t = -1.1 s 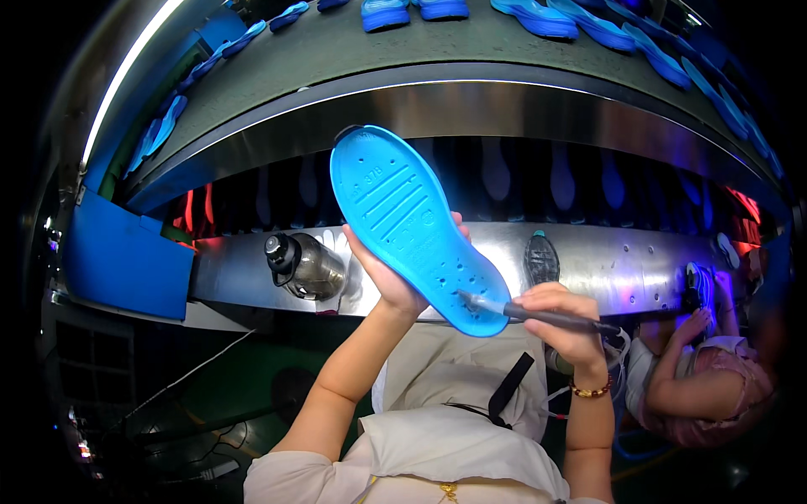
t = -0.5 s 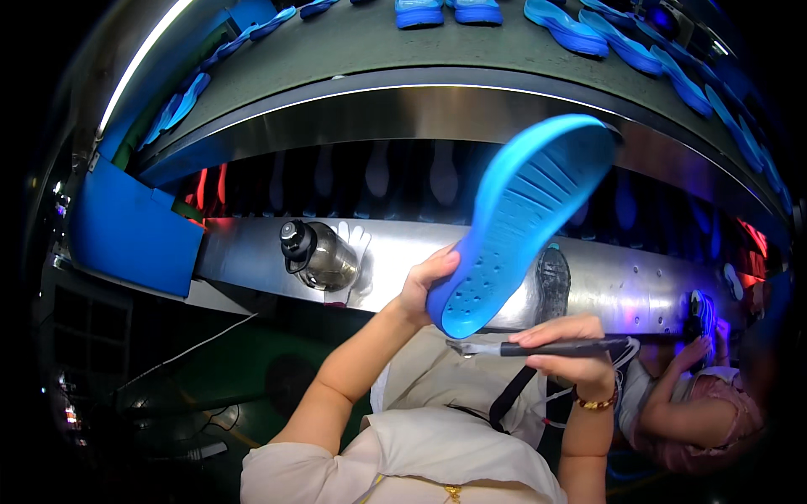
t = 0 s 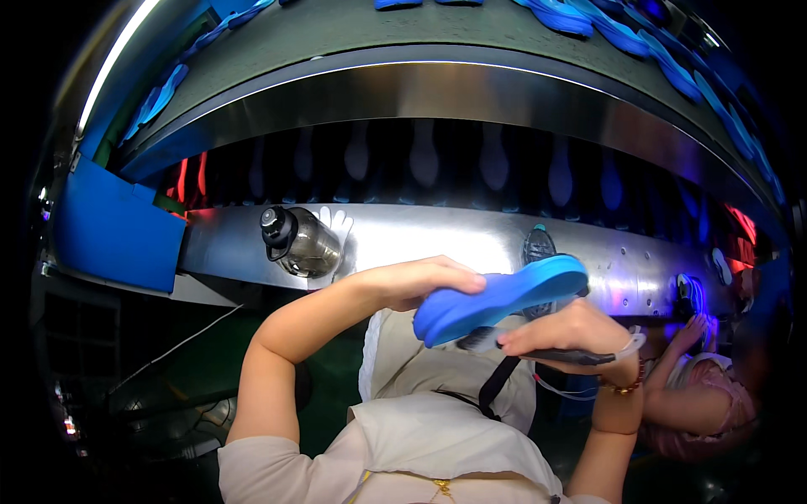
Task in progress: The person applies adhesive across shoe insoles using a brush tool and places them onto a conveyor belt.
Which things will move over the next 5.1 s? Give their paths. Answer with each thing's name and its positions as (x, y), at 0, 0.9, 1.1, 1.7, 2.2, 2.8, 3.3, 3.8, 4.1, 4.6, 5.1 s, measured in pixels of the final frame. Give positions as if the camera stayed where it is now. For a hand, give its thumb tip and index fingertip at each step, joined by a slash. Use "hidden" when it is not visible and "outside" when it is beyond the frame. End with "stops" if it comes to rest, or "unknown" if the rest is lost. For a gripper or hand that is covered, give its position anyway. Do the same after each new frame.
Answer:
blue shoe sole with dark toe tip: (499, 297) (466, 266) (444, 246) (432, 229) (479, 199) (491, 177) (513, 292) (482, 286) (489, 260) (432, 220) (175, 78)
black-handled glue brush: (540, 350) (526, 283) (502, 343) (516, 340) (508, 335) (528, 309) (545, 344) (575, 331) (580, 265) (577, 305) (569, 296)
left hand: (481, 276)/(489, 290) (413, 220)/(478, 227) (395, 213)/(459, 213) (368, 198)/(447, 188) (417, 228)/(470, 219) (419, 199)/(476, 194) (484, 254)/(498, 268) (465, 256)/(475, 271) (445, 237)/(478, 248) (350, 239)/(395, 221) (221, 50)/(241, 44)
right hand: (530, 354)/(513, 345) (502, 291)/(503, 276) (482, 335)/(478, 322) (501, 346)/(494, 330) (494, 341)/(490, 322) (509, 317)/(509, 296) (520, 353)/(509, 343) (549, 341)/(540, 323) (563, 262)/(557, 245) (563, 309)/(550, 295) (575, 289)/(566, 298)

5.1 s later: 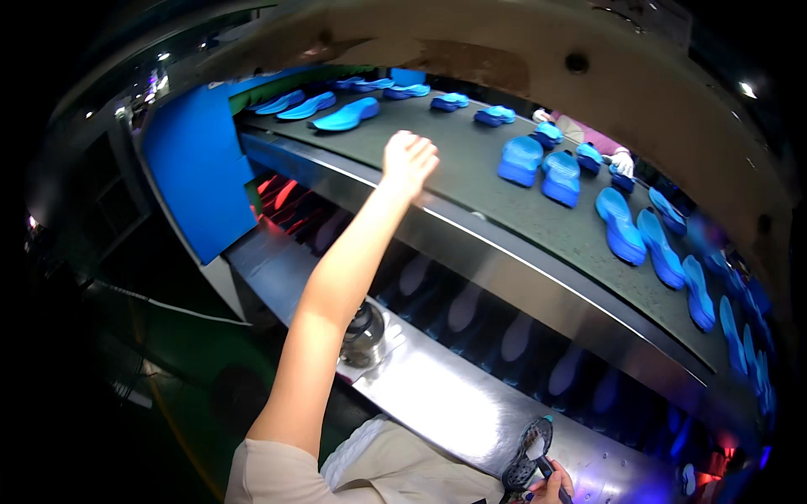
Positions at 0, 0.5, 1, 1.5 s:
black-handled glue brush: (547, 470) (546, 480) (555, 490) (574, 490)
blue shoe sole: (520, 160) (519, 155) (623, 226) (579, 292)
blue shoe sole: (561, 176) (559, 174) (657, 256) (673, 279)
blue shoe sole: (620, 227) (620, 227) (683, 292) (697, 313)
blue shoe sole: (661, 248) (661, 248) (704, 297) (715, 316)
blue shoe sole: (699, 292) (699, 292) (721, 325) (729, 344)
left hand: (403, 132)/(415, 136) (557, 206)/(553, 176) (631, 277)/(645, 265) (548, 307)/(547, 287)
right hand: (554, 467)/(544, 471) (549, 475)/(545, 473) (563, 482)/(559, 473) (575, 484)/(579, 472)

